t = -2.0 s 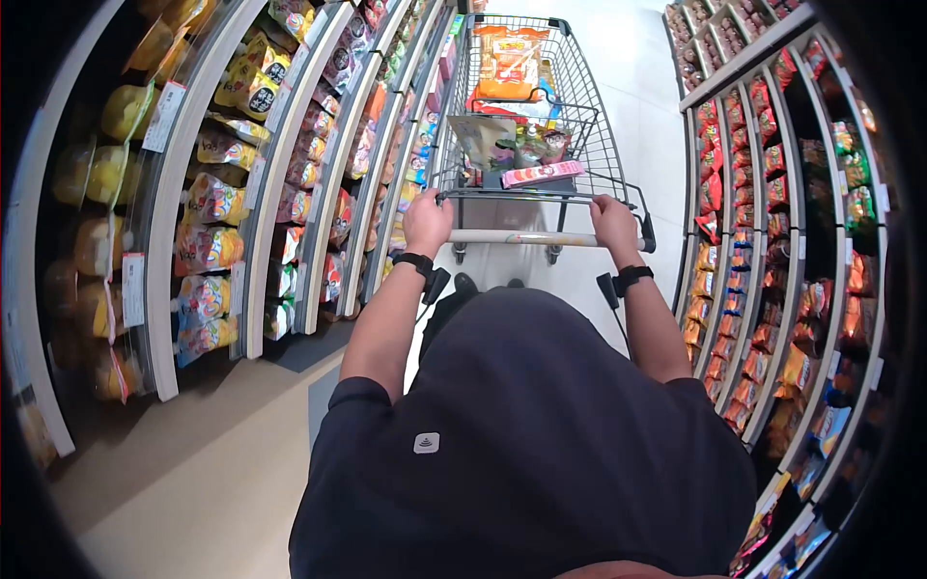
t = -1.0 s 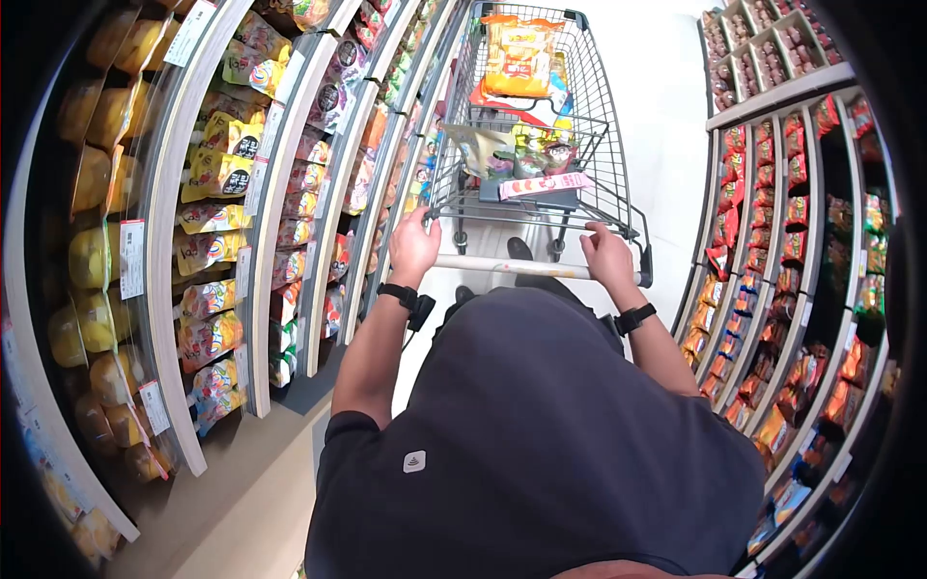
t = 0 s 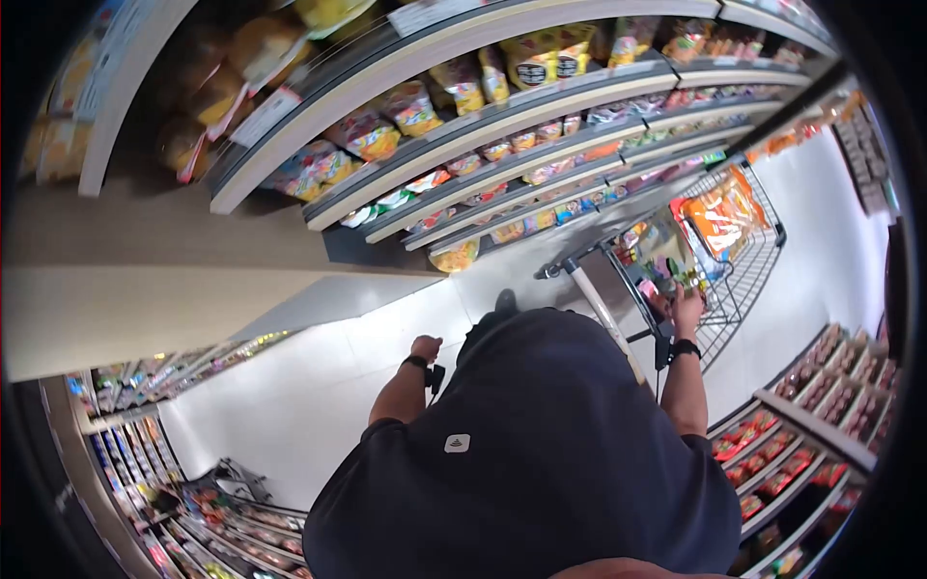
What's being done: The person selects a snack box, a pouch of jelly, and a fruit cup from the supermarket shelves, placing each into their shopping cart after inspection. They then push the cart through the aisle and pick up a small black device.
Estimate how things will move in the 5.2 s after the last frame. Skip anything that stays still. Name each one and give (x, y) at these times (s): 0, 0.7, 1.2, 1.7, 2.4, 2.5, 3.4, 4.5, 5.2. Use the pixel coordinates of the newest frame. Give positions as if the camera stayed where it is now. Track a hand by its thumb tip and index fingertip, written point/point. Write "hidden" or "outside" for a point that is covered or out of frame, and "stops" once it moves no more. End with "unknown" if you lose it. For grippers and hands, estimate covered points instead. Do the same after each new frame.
green jelly pouch with white spout: (678, 278) (702, 265) (603, 256) (584, 256) (583, 252) (583, 253) (570, 257) (574, 250) (590, 252)
left hand: (441, 336)/(437, 351) (501, 234)/(497, 224) (597, 306)/(613, 280) (579, 301)/(593, 274) (591, 260)/(600, 256) (589, 260)/(599, 257) (571, 251)/(580, 258) (572, 235)/(587, 246) (571, 239)/(581, 247)
right hand: (678, 283)/(686, 289) (722, 277)/(714, 274) (660, 263)/(648, 267) (641, 251)/(628, 261) (646, 257)/(621, 260) (645, 258)/(620, 261) (630, 262)/(606, 263) (621, 264)/(608, 256) (621, 266)/(608, 267)

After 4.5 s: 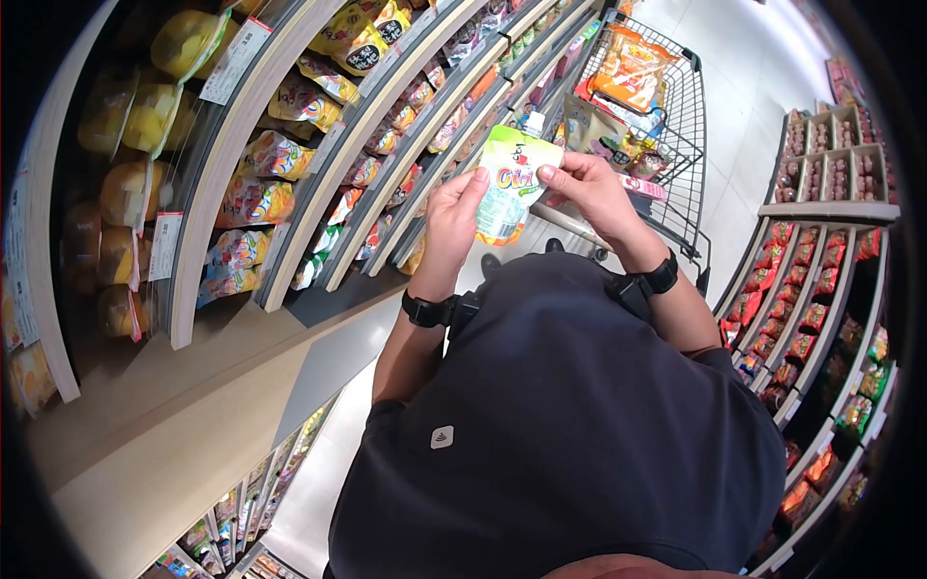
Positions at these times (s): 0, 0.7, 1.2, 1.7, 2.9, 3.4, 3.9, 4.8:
green jelly pouch with white spout: (511, 184) (512, 183) (512, 184) (508, 172) (502, 159) (483, 163) (479, 164) (478, 183)
left hand: (481, 171)/(503, 172) (483, 175)/(500, 177) (488, 172)/(504, 181) (486, 166)/(492, 172) outside/(417, 559) outside/(386, 572) outside (388, 224)/(384, 201)
right hand: (543, 168)/(528, 168) (546, 170)/(536, 178) (548, 165)/(538, 174) (531, 168)/(524, 176) (524, 149)/(522, 165) (506, 153)/(503, 168) (497, 157)/(495, 167) (497, 175)/(492, 185)

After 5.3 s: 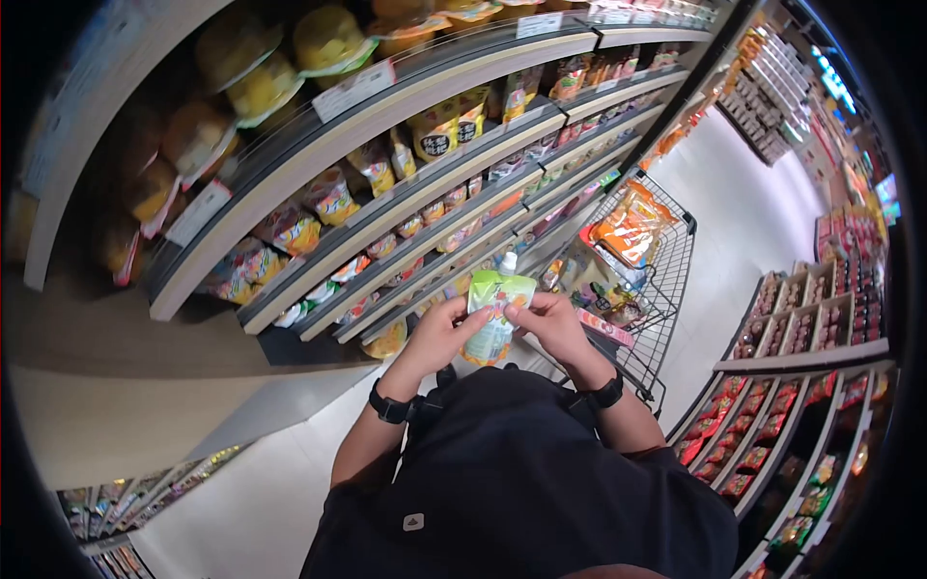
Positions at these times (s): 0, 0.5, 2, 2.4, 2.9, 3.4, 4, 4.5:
green jelly pouch with white spout: (495, 314) (521, 310) (536, 336) (548, 326) (533, 329) (518, 326) (546, 315) (531, 314)
left hand: (486, 313)/(489, 318) (508, 290)/(511, 308) (542, 314)/(544, 330) (560, 303)/(559, 317) (542, 307)/(545, 324) (523, 315)/(525, 320) (560, 319)/(561, 308) (531, 313)/(534, 311)
right hand: (510, 309)/(501, 308) (542, 305)/(534, 305) (577, 317)/(569, 320) (588, 312)/(582, 318) (575, 314)/(575, 324) (561, 316)/(562, 329) (586, 313)/(577, 321) (568, 312)/(564, 311)

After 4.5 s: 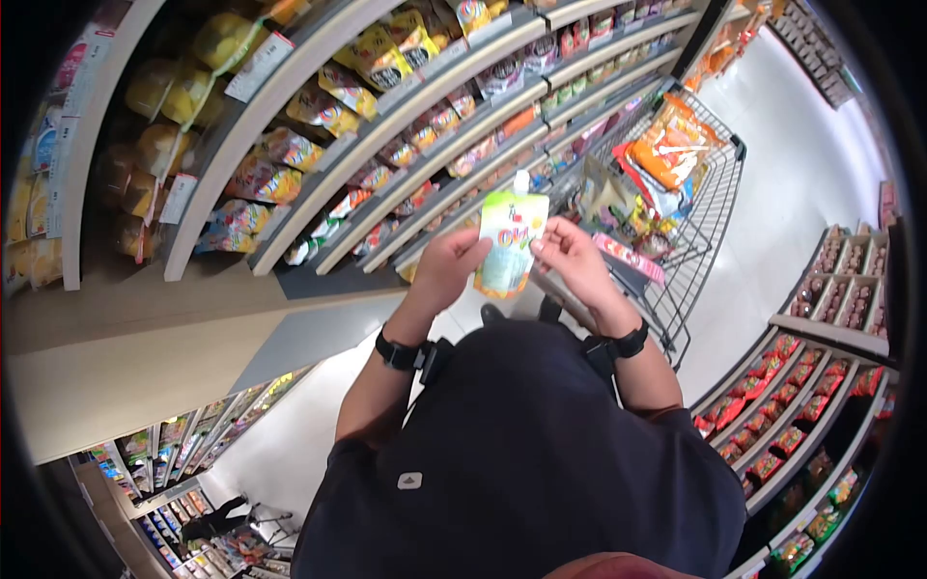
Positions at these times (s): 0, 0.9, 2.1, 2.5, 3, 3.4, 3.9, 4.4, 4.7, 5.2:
green jelly pouch with white spout: (510, 242) (561, 117) outside outside outside outside stops
left hand: (488, 241)/(498, 239) (454, 209)/(457, 196) (424, 331)/(422, 339) (412, 313)/(419, 319) (423, 328)/(427, 337) (419, 291)/(422, 292) (424, 283)/(423, 289) (427, 275)/(423, 283) (427, 293)/(425, 299) (433, 286)/(432, 291)
right hand: (532, 241)/(529, 240) (590, 114)/(577, 124) outside outside (516, 203)/(518, 176) (531, 221)/(537, 190) (570, 254)/(581, 242) (576, 248)/(582, 242) stops

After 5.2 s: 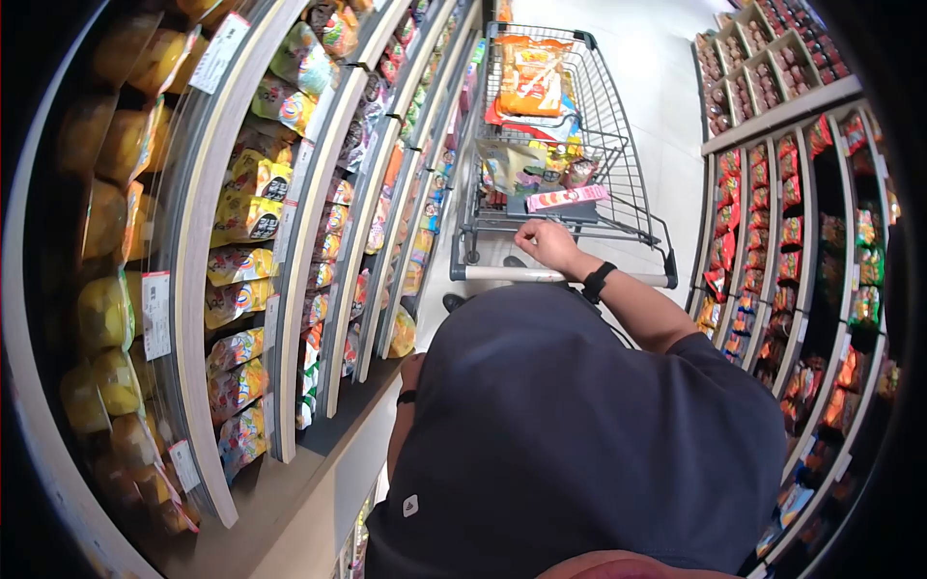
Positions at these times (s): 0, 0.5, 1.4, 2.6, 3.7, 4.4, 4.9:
left hand: (425, 352)/(427, 355) (401, 304)/(408, 306) (461, 232)/(454, 228) (459, 229)/(452, 227) stops
right hand: (519, 242)/(522, 240) (516, 243)/(520, 242) (515, 235)/(517, 233) (513, 220)/(514, 217) (546, 192)/(544, 189) (580, 151)/(580, 135) (593, 152)/(593, 139)

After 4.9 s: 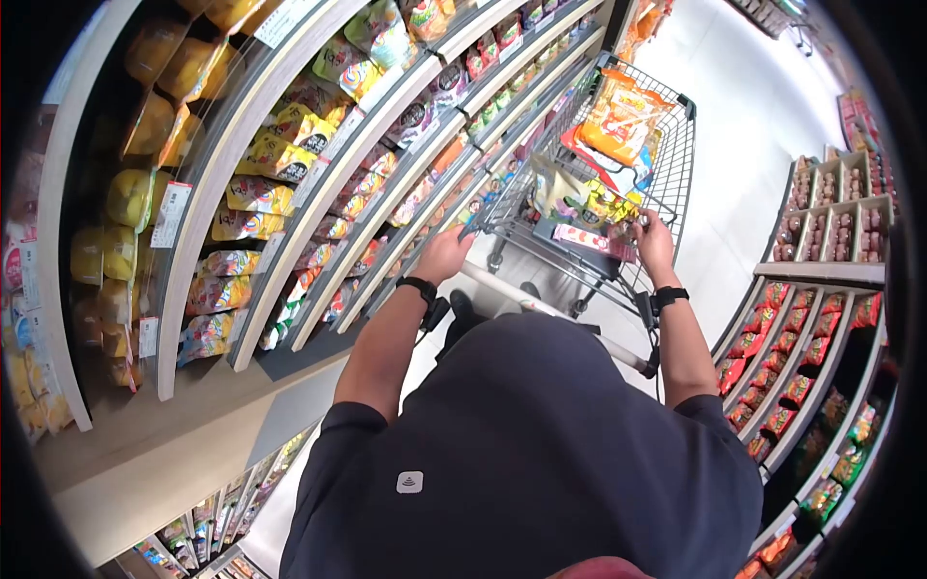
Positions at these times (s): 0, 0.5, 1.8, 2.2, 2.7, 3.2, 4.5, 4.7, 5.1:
metal shopping cart: (601, 191) (608, 189) (598, 172) (600, 172) (623, 172) (659, 181) (701, 136) (707, 121) (723, 108)
left hand: (471, 237)/(467, 232) (474, 235)/(468, 232) (482, 201)/(478, 203) (515, 206)/(510, 179) (528, 197)/(521, 183) (557, 190)/(549, 171) (632, 157)/(620, 148) (643, 144)/(631, 137) (658, 126)/(646, 115)
right hand: (635, 225)/(641, 213) (641, 218)/(651, 199) (604, 276)/(606, 277) (615, 271)/(618, 275) (626, 262)/(628, 267) (653, 259)/(652, 262) (715, 216)/(713, 224) (721, 201)/(720, 209) (729, 185)/(727, 191)

